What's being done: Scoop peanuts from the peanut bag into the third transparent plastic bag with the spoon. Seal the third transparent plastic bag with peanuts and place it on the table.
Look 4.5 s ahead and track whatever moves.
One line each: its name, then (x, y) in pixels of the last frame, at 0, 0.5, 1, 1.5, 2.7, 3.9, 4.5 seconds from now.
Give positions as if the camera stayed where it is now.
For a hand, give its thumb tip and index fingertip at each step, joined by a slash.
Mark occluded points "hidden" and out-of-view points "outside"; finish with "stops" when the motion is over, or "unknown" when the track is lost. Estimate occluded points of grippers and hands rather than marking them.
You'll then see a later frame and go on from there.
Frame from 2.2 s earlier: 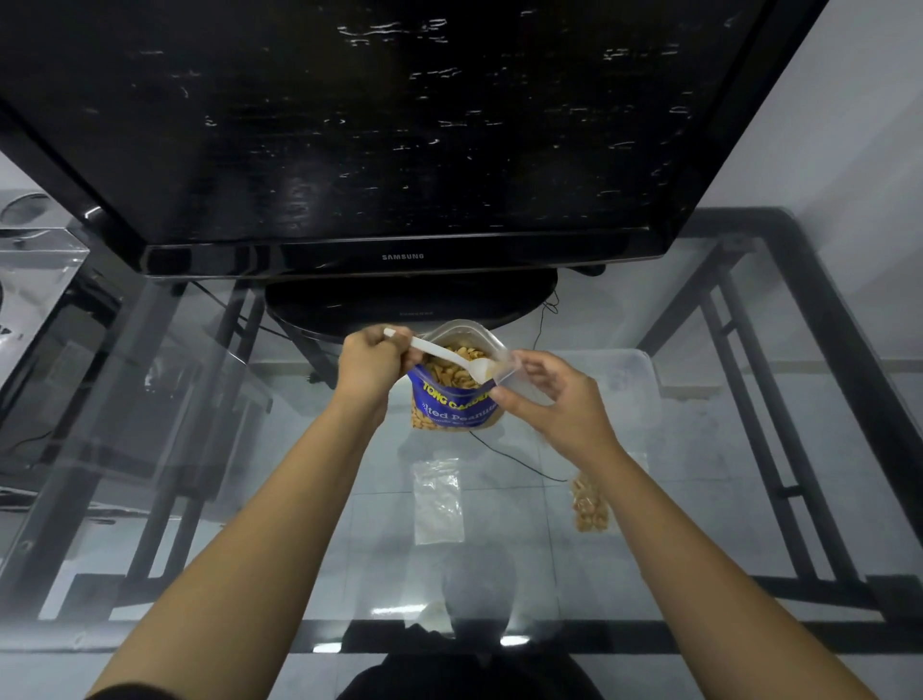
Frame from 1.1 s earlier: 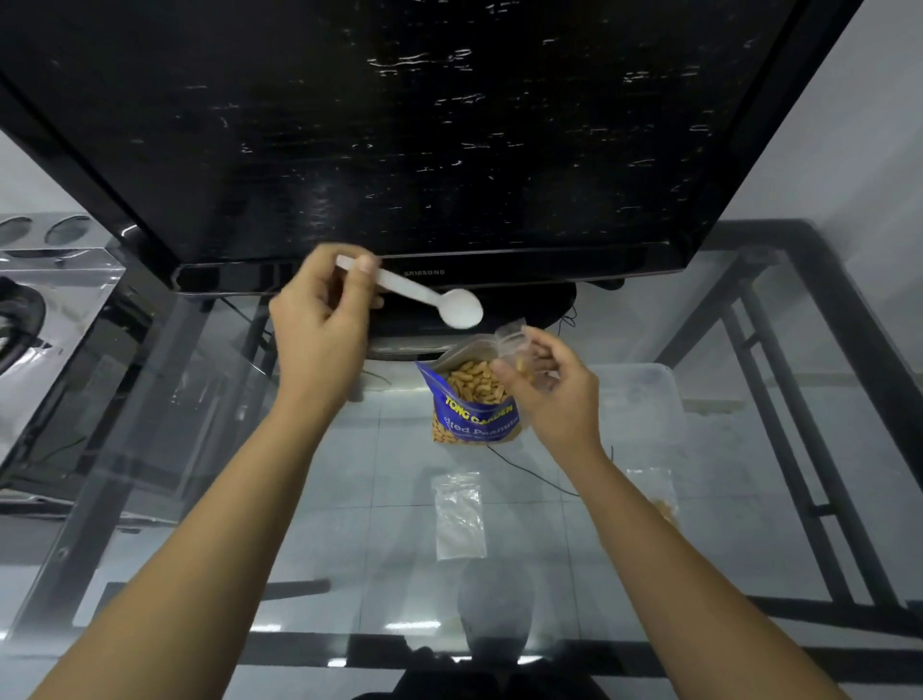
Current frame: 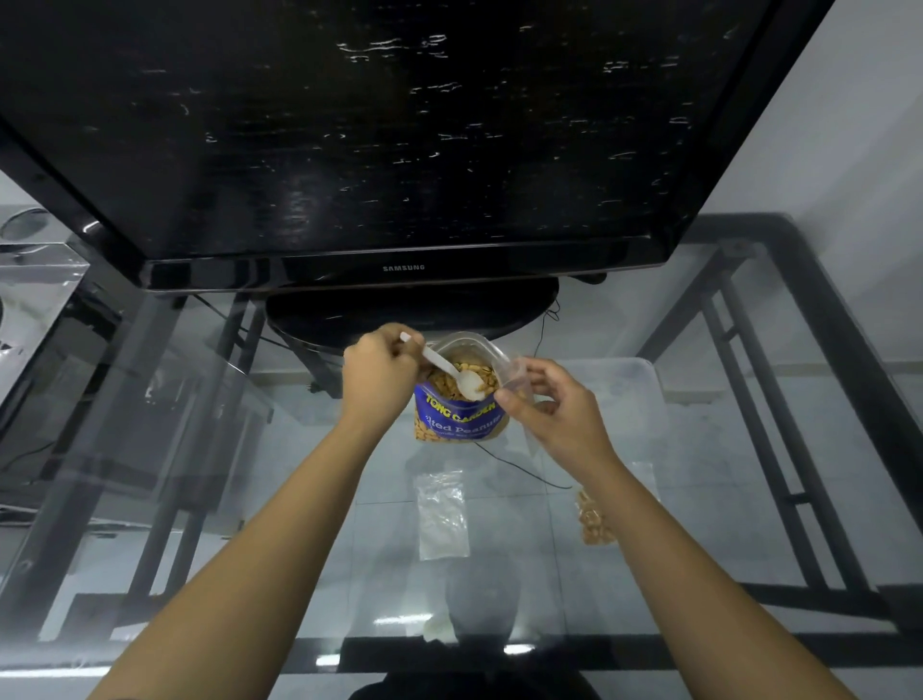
white plastic spoon: (443, 364) (445, 366) (444, 372) (434, 363) (447, 301) (418, 367) (418, 367)
small clear zip bag: (524, 382) (522, 386) (522, 383) (543, 376) (492, 363) (562, 483) (559, 505)
left hand: (409, 333)/(416, 339) (417, 346)/(429, 356) (411, 346)/(421, 354) (386, 342)/(399, 344) (435, 248)/(437, 266) (552, 496)/(550, 496) (566, 535)/(558, 505)
right hand: (499, 392)/(513, 360) (498, 393)/(514, 361) (501, 394)/(516, 360) (520, 387)/(540, 350) (457, 368)/(487, 322) (604, 444)/(601, 430) (599, 524)/(592, 485)

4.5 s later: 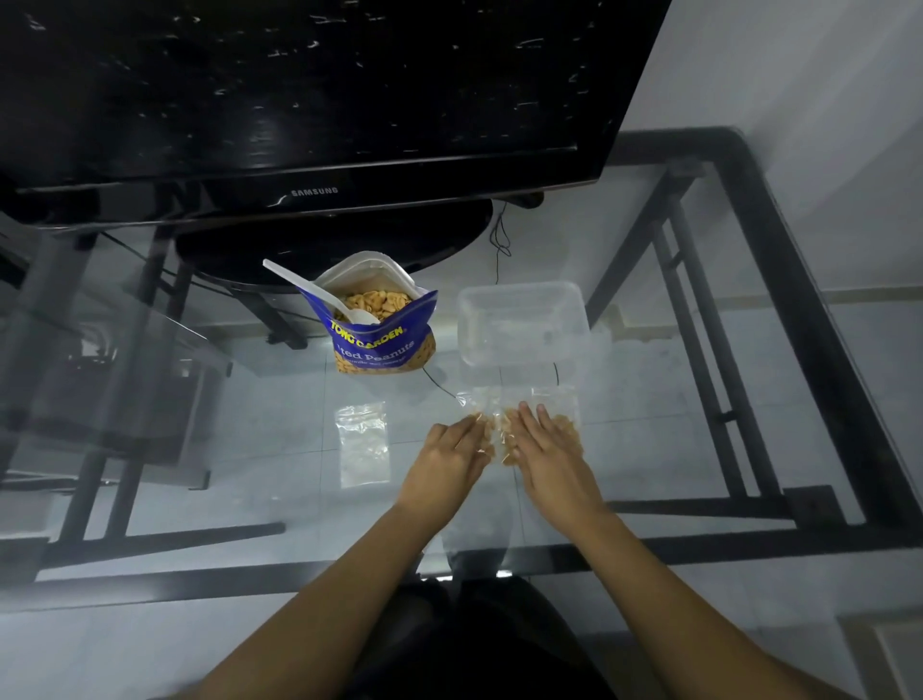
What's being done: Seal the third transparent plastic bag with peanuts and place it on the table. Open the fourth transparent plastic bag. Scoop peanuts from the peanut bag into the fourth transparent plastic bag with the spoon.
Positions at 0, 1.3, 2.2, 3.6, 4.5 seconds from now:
small clear zip bag: (363, 445) (370, 435) (364, 439) (351, 367) (343, 363)
left hand: (484, 457)/(479, 429) (342, 424)/(337, 413) (359, 407)/(372, 398) (298, 348)/(244, 318) (310, 356)/(260, 322)
right hand: (518, 444)/(515, 409) (366, 419)/(396, 397) (369, 418)/(387, 349) (397, 361)/(433, 274) (318, 409)/(336, 298)

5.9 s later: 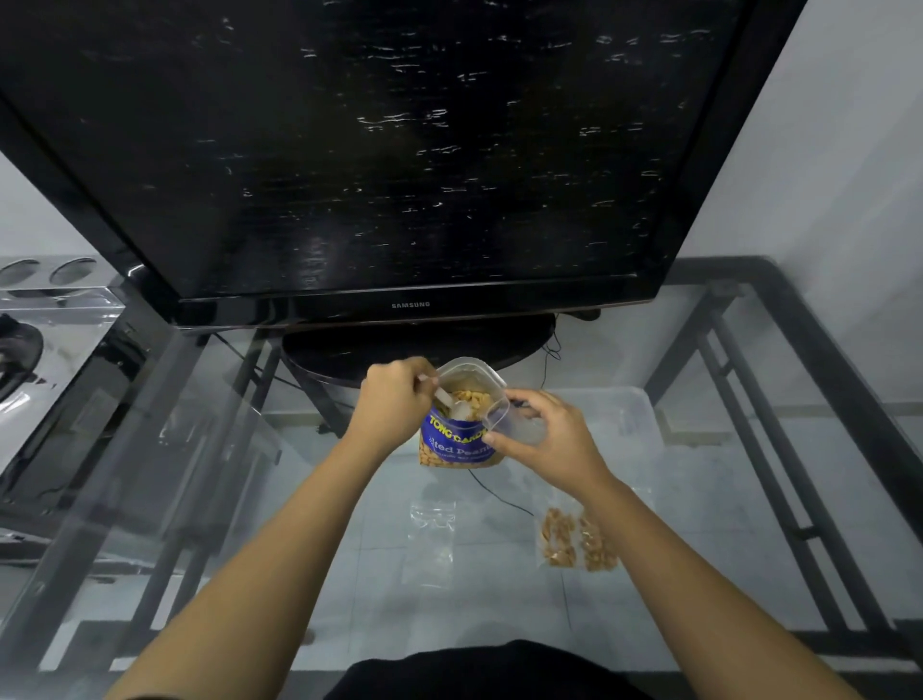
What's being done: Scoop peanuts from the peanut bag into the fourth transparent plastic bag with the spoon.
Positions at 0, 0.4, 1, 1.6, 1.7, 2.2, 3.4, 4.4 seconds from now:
white plastic spoon: (444, 397) (449, 392) (445, 384) (418, 341) (434, 333) hidden (459, 386) (414, 370)
small clear zip bag: (515, 417) (518, 419) (520, 417) (491, 380) (485, 374) (518, 398) (523, 404) (513, 392)
left hand: (430, 372)/(433, 378) (424, 363)/(431, 378) (404, 356)/(412, 368) (382, 303)/(390, 316) (417, 297)/(419, 314) (455, 379)/(443, 385) (442, 358)/(445, 371) (371, 341)/(376, 348)
right hand: (483, 433)/(501, 392) (489, 435)/(503, 394) (493, 438)/(504, 395) (453, 392)/(478, 351) (447, 384)/(470, 346) (486, 402)/(506, 374) (497, 409)/(510, 382) (485, 402)/(507, 364)

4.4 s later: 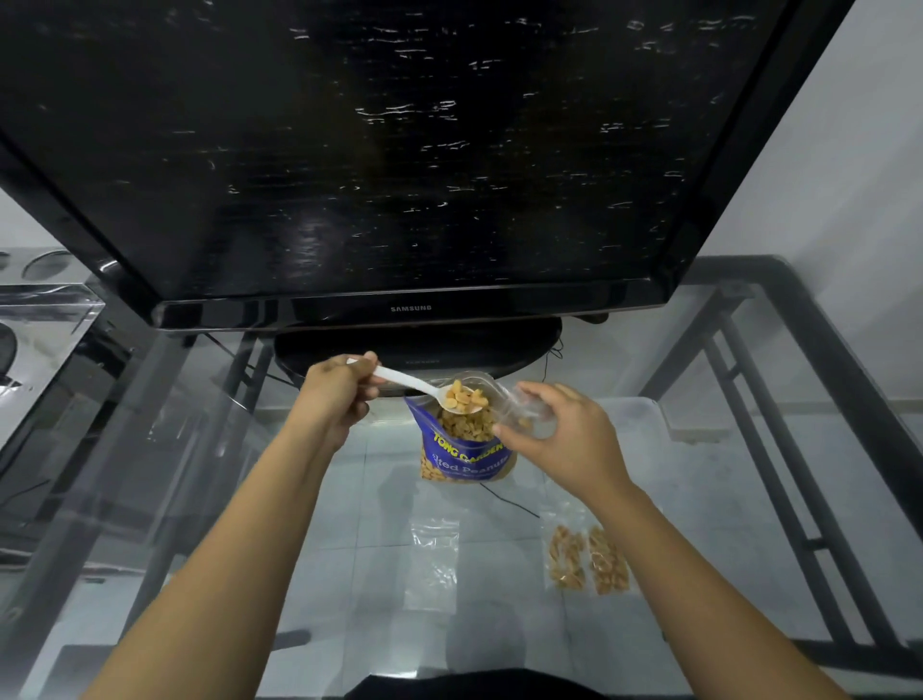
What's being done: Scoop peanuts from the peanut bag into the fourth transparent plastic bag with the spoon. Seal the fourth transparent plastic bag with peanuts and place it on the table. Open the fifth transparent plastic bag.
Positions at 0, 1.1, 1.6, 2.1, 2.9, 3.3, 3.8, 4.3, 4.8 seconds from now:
white plastic spoon: (418, 385) (445, 415) (436, 425) (436, 425) (436, 425) (436, 425) (436, 425) hidden hidden
small clear zip bag: (525, 413) (528, 459) (534, 529) (528, 555) stops
small clear zip bag: (433, 564) (433, 564) (433, 564) (433, 564) (434, 567) (436, 543) (504, 515) (525, 471) (529, 462)
left hand: (371, 353)/(376, 362) (433, 386)/(402, 358) (532, 550)/(525, 528) (518, 558)/(514, 564) (422, 538)/(422, 507) (439, 529)/(433, 513) (472, 459)/(478, 439) (458, 421)/(468, 414) (475, 417)/(486, 413)
right hand: (495, 423)/(518, 380) (520, 420)/(551, 436) (522, 494)/(547, 493) (547, 512)/(539, 506) (447, 535)/(451, 508) (460, 505)/(466, 500) (492, 448)/(500, 421) (538, 451)/(541, 388) (498, 472)/(517, 367)

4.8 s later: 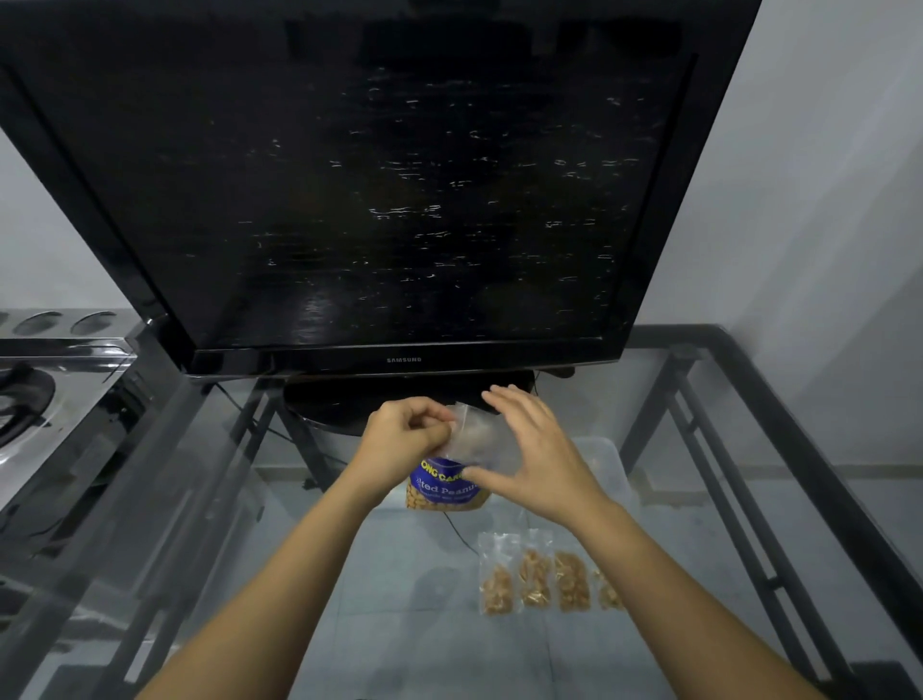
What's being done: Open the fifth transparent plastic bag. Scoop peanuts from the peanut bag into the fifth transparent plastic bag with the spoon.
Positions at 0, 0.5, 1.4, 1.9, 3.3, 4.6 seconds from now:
white plastic spoon: hidden hidden (428, 406) (438, 427) (403, 363) (414, 427)
small clear zip bag: (477, 437) (470, 429) (490, 417) (490, 420) (476, 393) (500, 425)
left hand: (448, 428)/(456, 423) (453, 425)/(456, 423) (427, 386)/(424, 396) (423, 398)/(427, 421) (381, 319)/(384, 340) (375, 401)/(381, 411)
right hand: (464, 467)/(480, 389) (448, 453)/(463, 408) (474, 446)/(488, 422) (475, 456)/(486, 428) (458, 414)/(481, 389) (478, 443)/(499, 413)

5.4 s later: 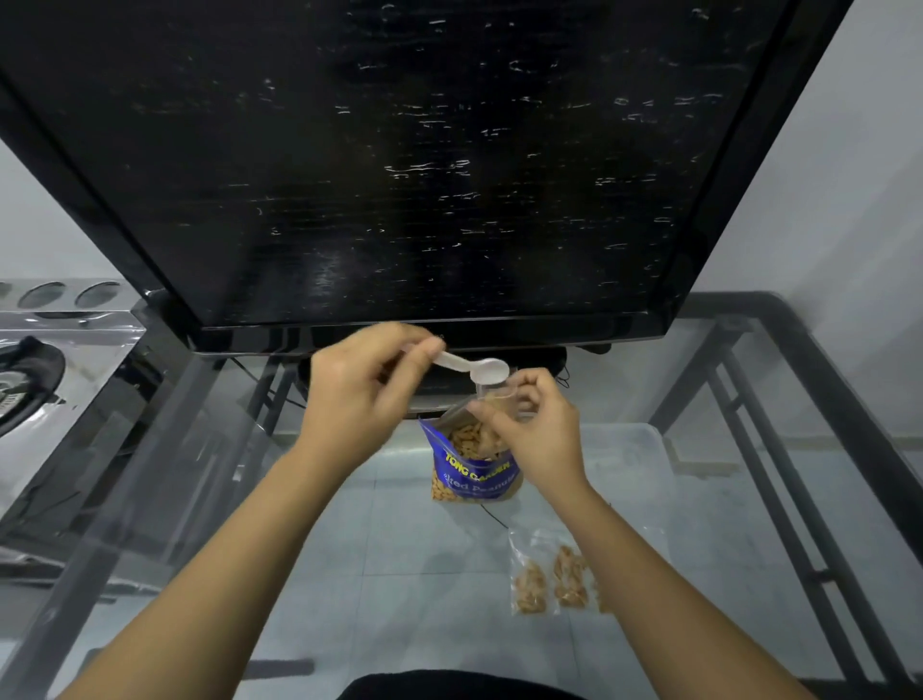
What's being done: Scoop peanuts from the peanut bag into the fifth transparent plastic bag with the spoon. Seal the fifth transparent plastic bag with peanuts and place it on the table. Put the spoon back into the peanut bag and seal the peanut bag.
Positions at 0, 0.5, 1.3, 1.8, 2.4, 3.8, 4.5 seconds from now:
white plastic spoon: (456, 362) (340, 495) (403, 524) stops
small clear zip bag: (499, 411) (496, 556) (489, 573) stops
left hand: (425, 332)/(432, 345) (286, 504)/(304, 506) (391, 587)/(389, 560) (400, 472)/(387, 437) (421, 435)/(423, 423) (456, 430)/(450, 422) (423, 432)/(411, 398)
right hand: (474, 405)/(505, 385) (484, 541)/(492, 522) (504, 607)/(486, 566) (529, 478)/(529, 449) (532, 441)/(531, 432) (529, 432)/(530, 427) (532, 439)/(535, 408)

